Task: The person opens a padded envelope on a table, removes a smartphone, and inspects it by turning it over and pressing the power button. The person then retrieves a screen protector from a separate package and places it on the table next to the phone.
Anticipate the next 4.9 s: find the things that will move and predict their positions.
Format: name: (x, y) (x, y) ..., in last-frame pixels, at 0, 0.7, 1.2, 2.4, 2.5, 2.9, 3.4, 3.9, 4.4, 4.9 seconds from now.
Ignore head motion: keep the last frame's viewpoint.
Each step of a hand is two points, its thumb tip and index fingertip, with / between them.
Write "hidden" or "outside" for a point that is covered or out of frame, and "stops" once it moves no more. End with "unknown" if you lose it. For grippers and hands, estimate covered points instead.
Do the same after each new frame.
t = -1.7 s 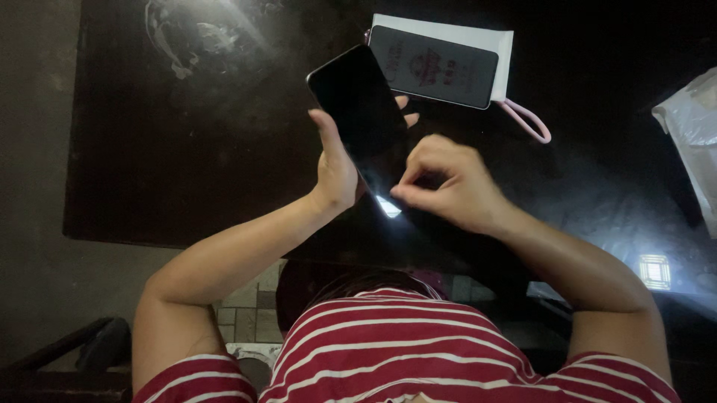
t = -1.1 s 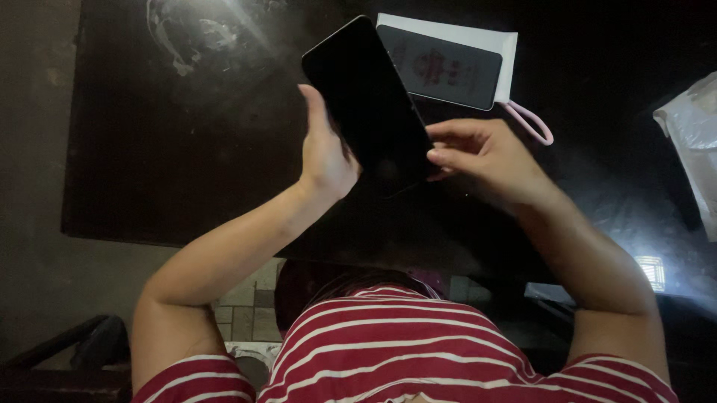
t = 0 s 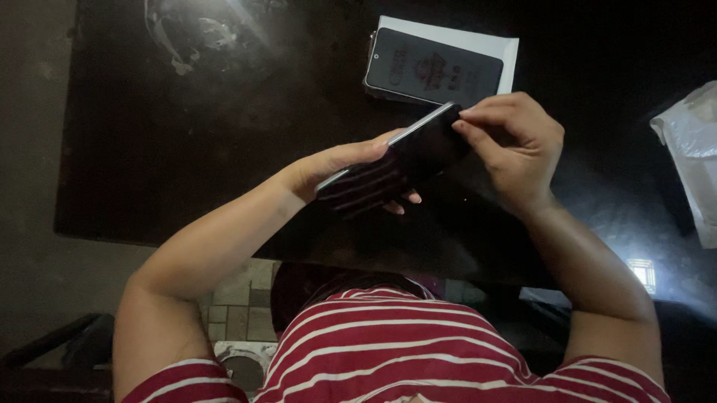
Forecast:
black smartphone: (394, 161) (397, 164) (396, 160) (399, 173) (399, 173) (399, 174) (401, 169) (396, 166) (381, 161) (377, 122)
left hand: (381, 149)/(424, 132) (390, 156)/(422, 140) (390, 158)/(423, 137) (379, 136)/(417, 144) (381, 137)/(415, 148) (383, 139)/(412, 148) (387, 137)/(410, 141) (384, 133)/(408, 138) (342, 87)/(407, 111) (368, 114)/(360, 72)
right hand: (461, 124)/(467, 116) (456, 116)/(463, 113) (454, 114)/(461, 111) (459, 120)/(448, 107) (459, 119)/(446, 107) (464, 116)/(447, 111) (472, 121)/(454, 104) (491, 135)/(459, 97) (448, 154)/(432, 135) (412, 177)/(420, 149)

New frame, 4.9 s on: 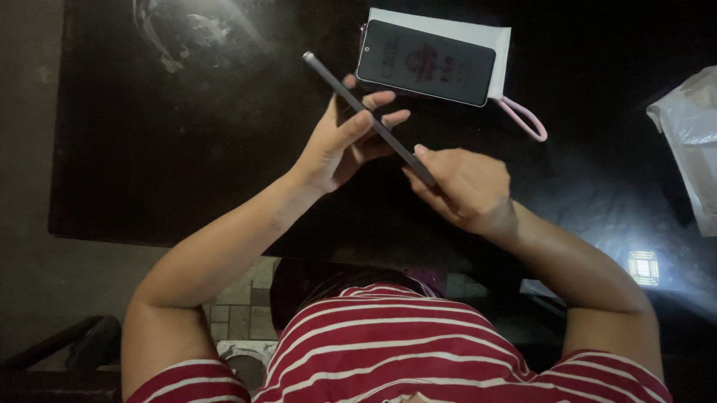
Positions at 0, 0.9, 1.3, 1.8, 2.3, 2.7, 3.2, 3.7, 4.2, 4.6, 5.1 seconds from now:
black smartphone: (372, 121) (366, 118) (375, 125) (380, 133) (377, 132) (376, 132) (383, 139) (384, 138) (380, 136) (369, 137) (372, 135)
left hand: (362, 113)/(355, 71) (356, 101)/(378, 90) (362, 110)/(390, 103) (372, 117)/(398, 106) (371, 114)/(394, 103) (374, 116)/(392, 101) (379, 125)/(405, 113) (377, 125)/(407, 115) (357, 111)/(409, 119) (347, 91)/(407, 117) (349, 93)/(424, 111)
right hand: (408, 176)/(414, 147) (400, 194)/(395, 181) (394, 204)/(397, 191) (396, 209)/(396, 200) (397, 214)/(399, 204) (399, 216)/(400, 203) (390, 221)/(393, 212) (385, 221)/(393, 217) (392, 207)/(404, 205) (381, 218)/(381, 202) (382, 214)/(371, 203)

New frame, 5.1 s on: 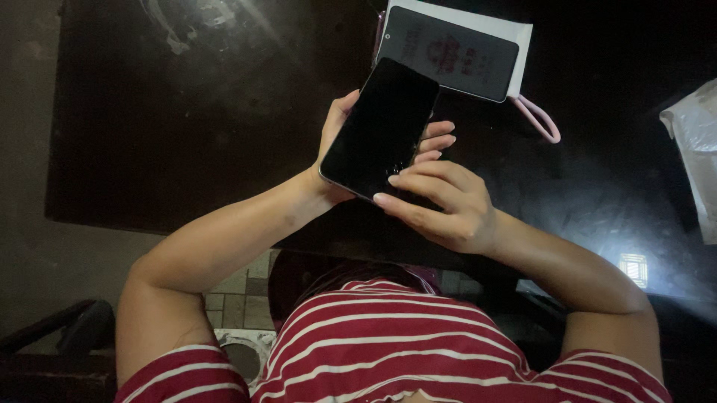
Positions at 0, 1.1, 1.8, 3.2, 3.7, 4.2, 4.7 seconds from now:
black smartphone: (380, 130) (388, 136) (368, 80) (369, 86) (397, 105) (400, 117) (408, 135)
left hand: (357, 87)/(433, 108) (367, 94)/(434, 109) (361, 79)/(385, 84) (360, 81)/(385, 96) (354, 92)/(402, 97) (368, 94)/(408, 113) (384, 113)/(411, 115)
right hand: (388, 211)/(378, 200) (404, 196)/(410, 193) (432, 161)/(416, 149) (420, 155)/(418, 148) (426, 138)/(437, 140) (438, 123)/(434, 142) (444, 122)/(453, 109)

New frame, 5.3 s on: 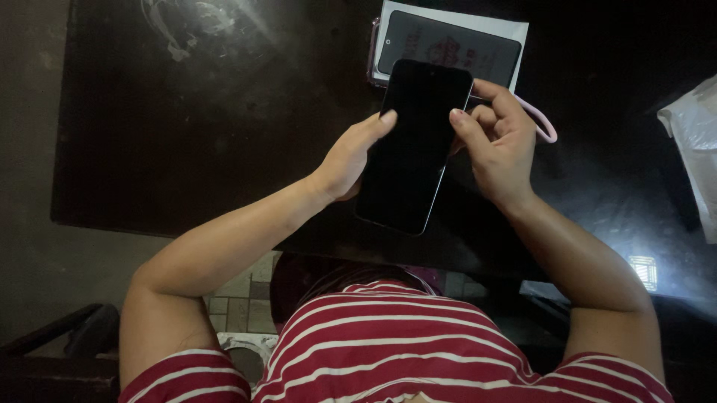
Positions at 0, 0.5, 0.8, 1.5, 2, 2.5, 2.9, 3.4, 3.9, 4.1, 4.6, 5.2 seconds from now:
black smartphone: (412, 148) (409, 150) (412, 144) (406, 185) (404, 184) (406, 183) (403, 180) (410, 207) stops
left hand: (389, 113)/(421, 121) (375, 98)/(435, 115) (376, 99)/(425, 115) (404, 180)/(439, 169) (404, 169)/(438, 177) (405, 170)/(436, 174) (405, 167)/(435, 174) (416, 200)/(440, 172) (415, 203)/(439, 176) (413, 201)/(439, 175) (416, 204)/(438, 179) (416, 204)/(438, 183)
right hand: (457, 115)/(461, 85) (456, 115)/(459, 107) (457, 118)/(459, 111) (437, 145)/(426, 107) (426, 146)/(429, 117) (425, 145)/(431, 113) (427, 142)/(430, 107) (428, 152)/(425, 126) (430, 155)/(425, 134) (432, 151)/(424, 133) (440, 141)/(428, 132) (443, 142)/(427, 134)

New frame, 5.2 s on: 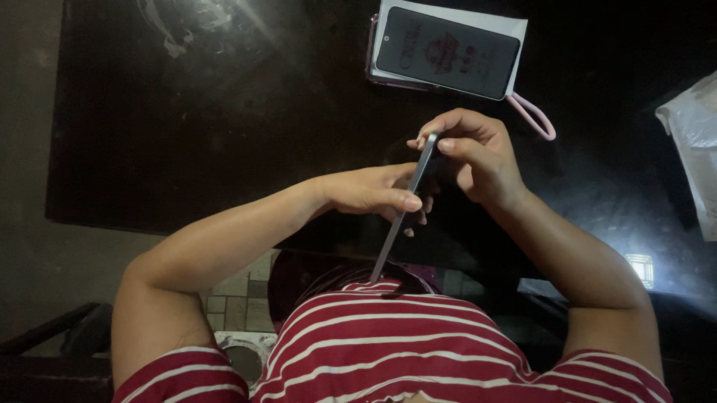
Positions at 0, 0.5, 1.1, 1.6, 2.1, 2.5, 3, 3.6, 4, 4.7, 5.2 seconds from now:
black smartphone: (408, 210) (412, 147) (413, 161) (409, 139) (402, 137) (402, 138) (403, 137) (393, 120) (387, 125) (385, 132) (392, 132)
left hand: (416, 204)/(438, 184) (392, 113)/(418, 130) (404, 136)/(422, 126) (394, 117)/(411, 110) (389, 110)/(408, 107) (388, 109)/(408, 107) (387, 110)/(404, 107) (365, 91)/(393, 87) (358, 87)/(398, 97) (363, 89)/(400, 115) (360, 93)/(395, 92)
right hand: (443, 142)/(427, 134) (438, 116)/(440, 77) (471, 87)/(446, 90) (441, 126)/(451, 53) (432, 164)/(453, 53) (433, 156)/(453, 53) (433, 149)/(453, 49) (423, 157)/(409, 116) (418, 165)/(406, 118) (413, 165)/(402, 126) (419, 159)/(410, 143)

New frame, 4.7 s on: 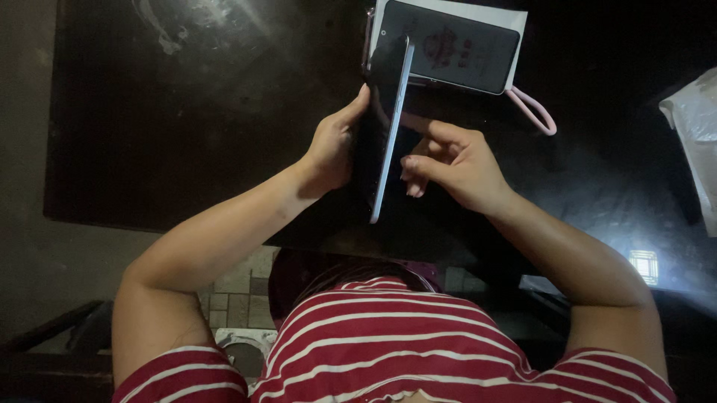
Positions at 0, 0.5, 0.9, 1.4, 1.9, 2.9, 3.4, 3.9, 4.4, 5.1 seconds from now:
black smartphone: (383, 129) (390, 129) (402, 117) (405, 121) (409, 117) (411, 99) (395, 148) (400, 162) (389, 169) (383, 165)
screen protector with red print: (447, 47) (447, 47) (447, 47) (447, 47) (447, 47) (447, 47) (447, 47) (453, 47) outside (538, 2)
left hand: (360, 85)/(399, 111) (357, 89)/(393, 88) (365, 91)/(399, 92) (374, 100)/(405, 97) (387, 117)/(410, 107) (377, 104)/(393, 82) (370, 118)/(382, 119) (392, 141)/(395, 141) (380, 145)/(356, 161) (386, 40)/outside
right hand: (411, 162)/(400, 123) (418, 156)/(408, 140) (424, 121)/(420, 99) (438, 107)/(424, 97) (400, 156)/(418, 91) (418, 131)/(439, 74) (475, 71)/(471, 81) (454, 99)/(481, 12) (538, 39)/outside (517, 45)/outside

